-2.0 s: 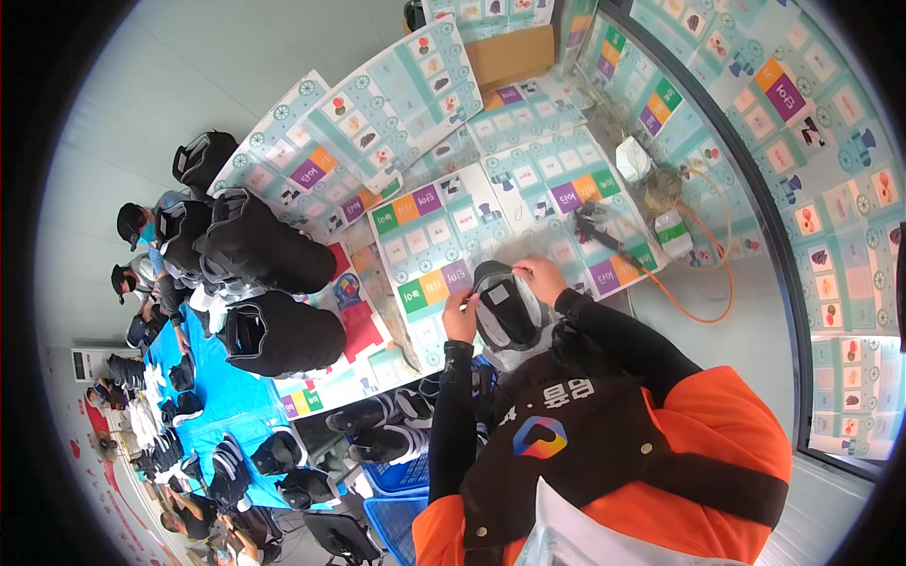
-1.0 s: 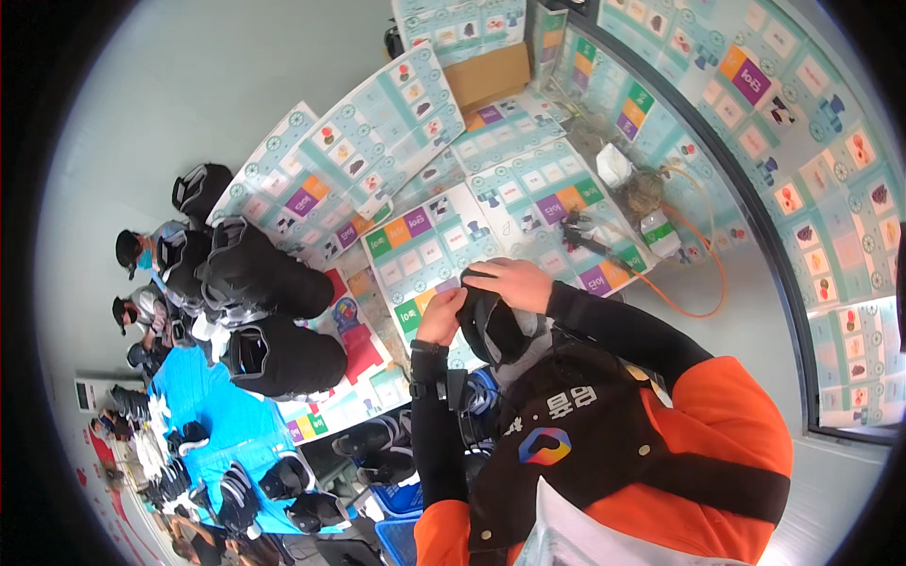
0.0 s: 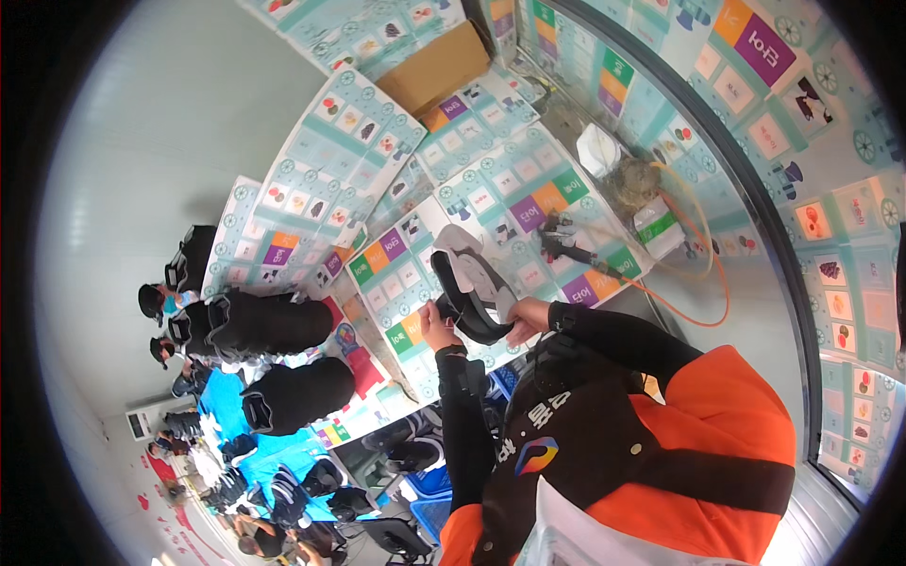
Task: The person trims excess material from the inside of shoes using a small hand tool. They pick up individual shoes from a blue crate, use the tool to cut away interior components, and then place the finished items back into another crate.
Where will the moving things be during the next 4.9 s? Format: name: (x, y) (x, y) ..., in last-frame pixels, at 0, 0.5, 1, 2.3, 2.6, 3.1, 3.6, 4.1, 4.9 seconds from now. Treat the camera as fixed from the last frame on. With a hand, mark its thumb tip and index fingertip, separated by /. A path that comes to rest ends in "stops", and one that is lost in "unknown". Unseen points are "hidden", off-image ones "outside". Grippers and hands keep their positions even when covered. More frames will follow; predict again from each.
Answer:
red-handled tool with hoses: (562, 245) (558, 245) (541, 272) (532, 287) (530, 280) (538, 293) (530, 270) (534, 280) (541, 264)
left hand: (430, 304)/(428, 300) (443, 299)/(438, 296) (442, 299)/(438, 297) (443, 296)/(443, 297) (442, 293)/(451, 296) (447, 297)/(452, 296) (435, 286)/(442, 281) (440, 288)/(444, 284) (431, 288)/(426, 276)
right hand: (506, 317)/(506, 329) (561, 250)/(562, 238) (549, 291)/(538, 285) (539, 291)/(529, 289) (542, 284)/(531, 279) (548, 305)/(542, 298) (537, 278)/(528, 272) (546, 287)/(537, 284) (548, 274)/(541, 270)

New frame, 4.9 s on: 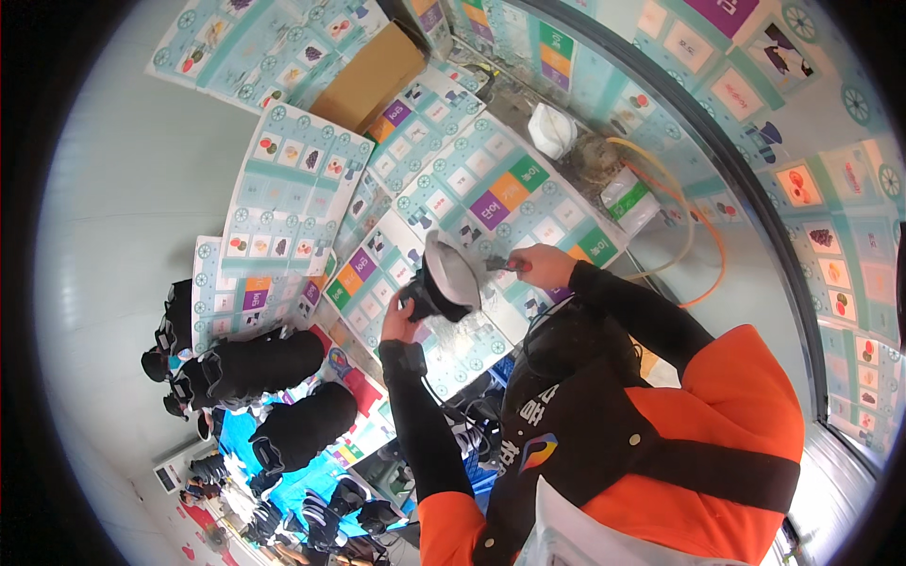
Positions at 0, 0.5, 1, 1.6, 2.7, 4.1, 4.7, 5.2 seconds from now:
black shoe upper with gray lining: (443, 279) (451, 293) (455, 305) (456, 318) (472, 338) (471, 340) (479, 326) (409, 320)
red-handled tool with hoses: (510, 265) (498, 281) (498, 283) (506, 295) (513, 319) (517, 318) (527, 293) (534, 255)
left hand: (410, 298)/(405, 286) (421, 307)/(411, 295) (422, 317)/(407, 305) (428, 332)/(412, 318) (449, 352)/(432, 340) (448, 352)/(431, 343) (433, 341)/(426, 334) (406, 340)/(400, 335)
right hand: (521, 271)/(514, 267) (512, 283)/(508, 280) (507, 287)/(499, 282) (515, 295)/(512, 293) (520, 321)/(519, 319) (531, 328)/(529, 322) (539, 311)/(536, 301) (543, 275)/(546, 262)

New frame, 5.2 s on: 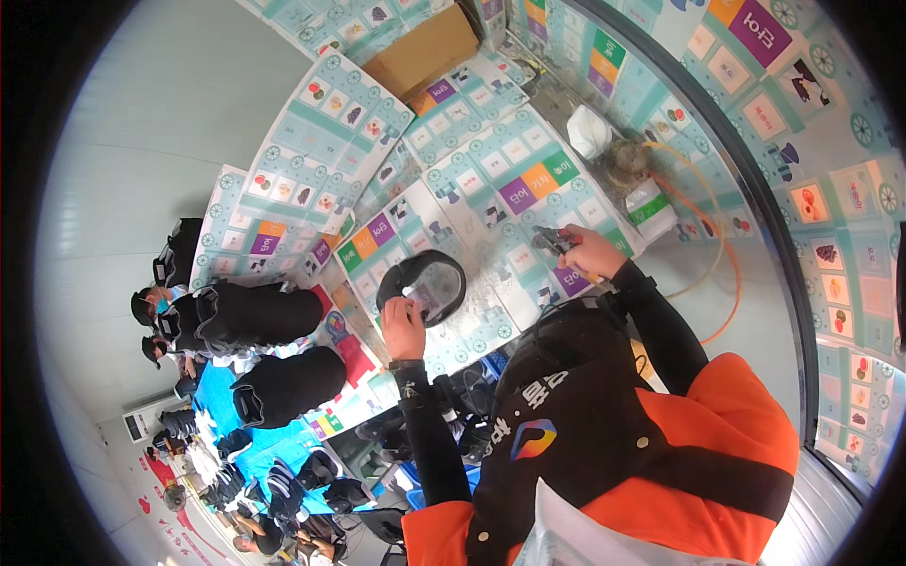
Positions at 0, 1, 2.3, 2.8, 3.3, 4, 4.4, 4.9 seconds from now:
black shoe upper with gray lining: (422, 289) (453, 259) (444, 231) (446, 229) (449, 256) (452, 281) stops
red-handled tool with hoses: (556, 242) (525, 263) (533, 248) (527, 253) (526, 257) (519, 273) (525, 266) (557, 213)
left hand: (415, 308)/(410, 302) (486, 230)/(474, 226) (485, 222)/(475, 220) (492, 220)/(477, 219) (477, 261)/(465, 261) (482, 306)/(471, 298) (474, 298)/(464, 293) (417, 314)/(415, 302)
right hand: (563, 262)/(566, 250) (536, 270)/(531, 268) (542, 262)/(537, 256) (534, 262)/(532, 260) (534, 269)/(529, 265) (534, 288)/(536, 287) (537, 287)/(543, 288) (544, 233)/(550, 203)

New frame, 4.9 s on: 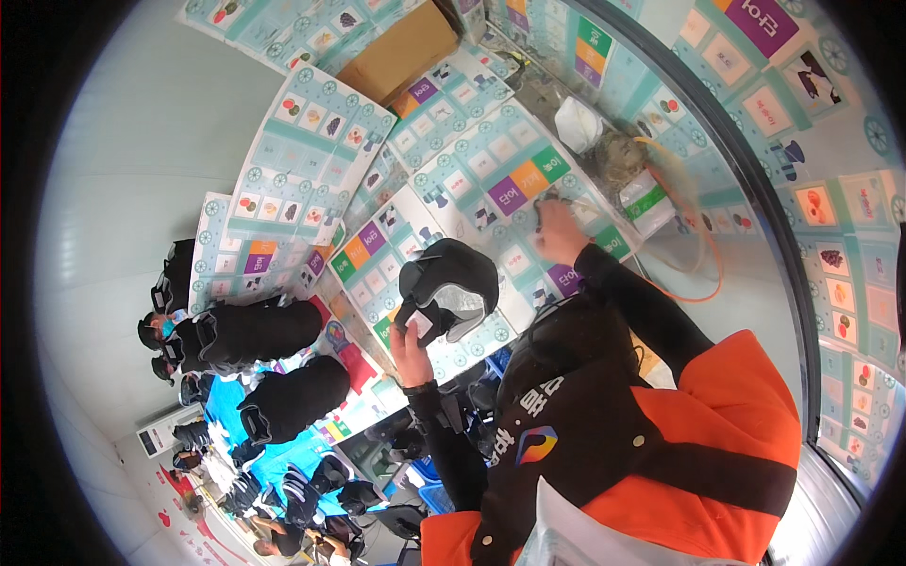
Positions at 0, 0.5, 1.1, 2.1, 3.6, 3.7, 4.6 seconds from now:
black shoe upper with gray lining: (449, 287) (449, 291) (464, 296) (440, 280) (422, 261) stops
red-handled tool with hoses: (548, 215) (562, 225) (562, 225) (558, 221) (515, 229) (517, 230) (533, 237)
left hand: (410, 325)/(408, 313) (404, 325)/(398, 308) (413, 327)/(409, 310) (395, 319)/(403, 312) (398, 282)/(396, 279) (397, 283)/(396, 280) (377, 273)/(380, 266)
right hand: (536, 234)/(542, 203) (488, 251)/(487, 251) (469, 248)/(485, 248) (546, 252)/(539, 231) (527, 247)/(520, 238) (529, 245)/(521, 235) (549, 245)/(541, 238)

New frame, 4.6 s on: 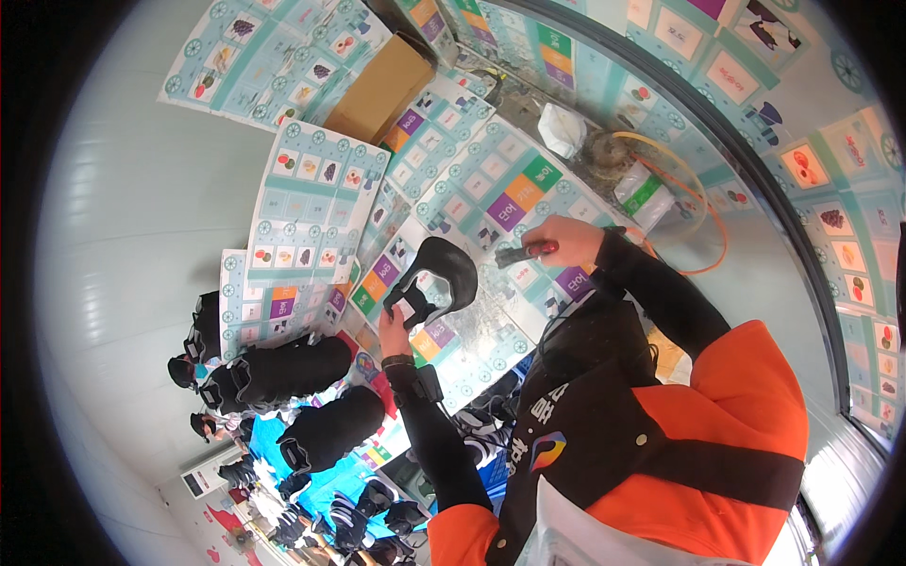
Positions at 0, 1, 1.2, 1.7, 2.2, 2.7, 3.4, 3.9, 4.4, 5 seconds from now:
black shoe upper with gray lining: (436, 282) (443, 286) (445, 290) (445, 318) (436, 443) hidden hidden hidden hidden hidden
red-handled tool with hoses: (527, 252) (523, 245) (529, 251) (530, 238) (549, 223) hidden hidden hidden hidden hidden
left hand: (393, 305)/(396, 297) (412, 290)/(406, 283) (412, 293)/(406, 287) (423, 340)/(418, 338) (439, 459)/(432, 462) (278, 556)/(269, 560) (310, 457)/(306, 458) (317, 444)/(296, 448) outside (355, 563)/outside
right hand: (543, 257)/(535, 251) (543, 260)/(532, 251) (547, 258)/(535, 250) (537, 249)/(532, 240) (543, 224)/(531, 207) (510, 246)/(522, 244) (506, 267)/(523, 266) (454, 320)/(464, 315) (395, 384)/(385, 385) (389, 418)/(386, 417)

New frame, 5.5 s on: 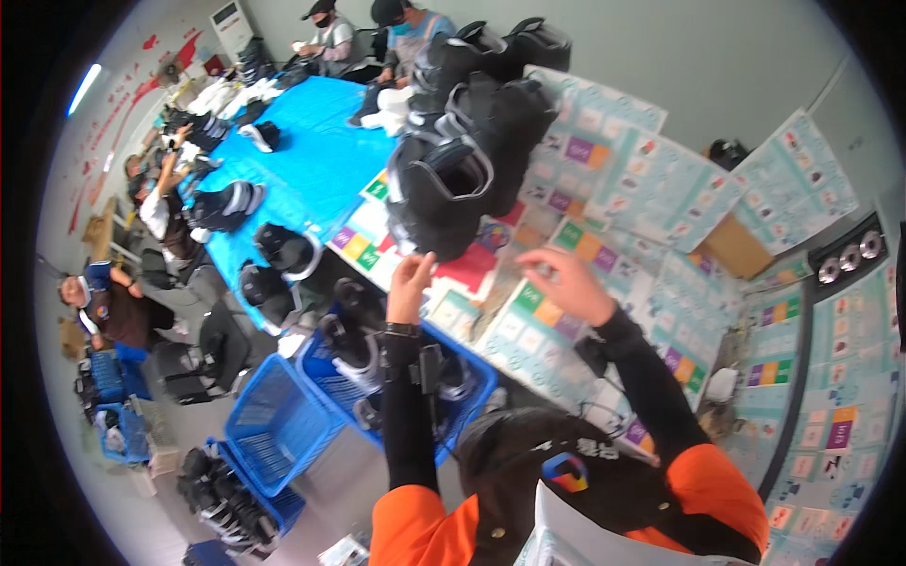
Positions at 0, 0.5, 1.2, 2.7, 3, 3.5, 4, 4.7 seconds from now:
black shoe upper with gray lining: (442, 191) (458, 185) (553, 96) (589, 381) (592, 392) (578, 401) (570, 394) (554, 384)
left hand: (428, 259)/(429, 266) (465, 217)/(467, 221) (329, 198)/(265, 140) (575, 371)/(582, 344) (593, 386)/(587, 362) (562, 387)/(561, 377) (541, 370)/(538, 369) (523, 350)/(529, 358)
right hand: (530, 272)/(527, 260) (485, 197)/(485, 177) (611, 135)/(618, 131) (630, 368)/(632, 341) (628, 373)/(627, 356) (619, 374)/(615, 365) (607, 359)/(605, 361) (634, 354)/(617, 351)

